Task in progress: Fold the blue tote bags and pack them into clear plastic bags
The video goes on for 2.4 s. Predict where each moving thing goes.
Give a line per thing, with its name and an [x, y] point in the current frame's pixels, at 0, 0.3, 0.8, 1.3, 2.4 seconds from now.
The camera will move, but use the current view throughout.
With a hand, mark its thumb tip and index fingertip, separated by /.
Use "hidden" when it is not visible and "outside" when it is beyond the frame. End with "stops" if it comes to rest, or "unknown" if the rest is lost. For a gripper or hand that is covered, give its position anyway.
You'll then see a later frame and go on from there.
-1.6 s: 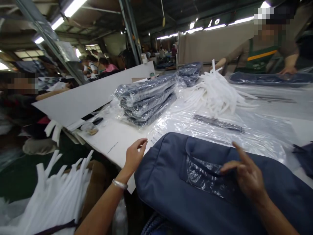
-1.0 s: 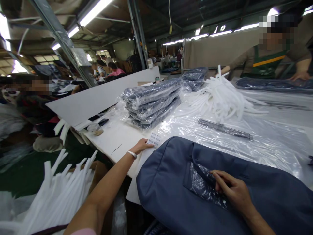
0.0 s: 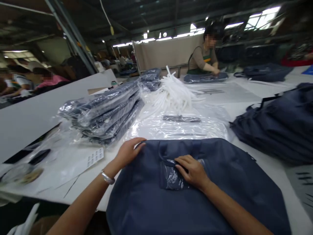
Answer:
large clear plastic bag: [181, 125] [181, 125] [181, 125] [182, 123] [181, 119]
left hand: [144, 146]/[146, 142] [181, 168]/[185, 159] [176, 139]/[176, 136] [179, 126]/[176, 131] [164, 109]/[164, 107]
right hand: [178, 166]/[175, 160] [184, 168]/[179, 168] [184, 164]/[179, 161] [189, 155]/[184, 150] [196, 116]/[193, 111]

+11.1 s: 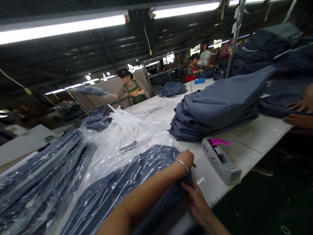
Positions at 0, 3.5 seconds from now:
navy blue tote bag: [132, 189] [115, 200]
large clear plastic bag: [130, 183] [121, 201]
right hand: [183, 182]/[184, 169] [125, 208]/[126, 202]

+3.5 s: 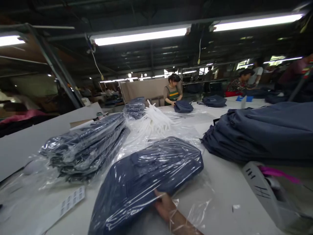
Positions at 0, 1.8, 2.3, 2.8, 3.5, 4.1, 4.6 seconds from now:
navy blue tote bag: [147, 180] hidden hidden [154, 188] [141, 159] [137, 161] [138, 157]
large clear plastic bag: [152, 183] hidden hidden [158, 190] [144, 165] [140, 167] [143, 167]

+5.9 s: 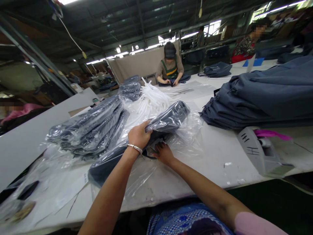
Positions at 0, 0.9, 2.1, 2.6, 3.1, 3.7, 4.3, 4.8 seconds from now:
navy blue tote bag: [142, 140] [142, 140] [142, 138] [150, 147] [155, 157] [153, 161] [159, 145] [158, 141]
large clear plastic bag: [146, 147] [148, 146] [145, 144] [152, 154] [154, 161] [149, 159] [159, 150] [159, 151]
left hand: [151, 130]/[150, 121] [151, 132]/[150, 122] [149, 129]/[150, 121] [157, 156]/[161, 145] [159, 173]/[170, 158] [161, 161]/[165, 151] [163, 140]/[166, 131] [164, 135]/[167, 127]
right hand: [153, 154]/[156, 145] [152, 145]/[151, 141] [165, 136]/[163, 134] unknown

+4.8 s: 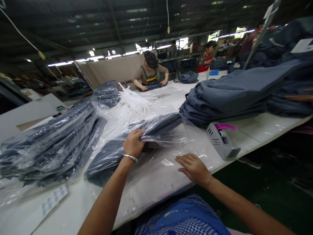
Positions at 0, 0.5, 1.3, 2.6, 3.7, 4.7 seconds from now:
navy blue tote bag: [132, 145] [137, 154] [147, 156] stops
large clear plastic bag: [139, 155] [147, 160] [163, 155] [149, 163] [152, 163] [152, 159]
left hand: [143, 138]/[145, 130] [148, 161]/[159, 150] [119, 190]/[104, 180] [114, 195]/[107, 178] [142, 205]/[145, 199] [156, 166]/[159, 153]
right hand: [181, 167]/[175, 159] [177, 175]/[171, 178] [167, 163]/[159, 157] [191, 151]/[191, 140] [200, 177]/[193, 176] [167, 172]/[167, 172]

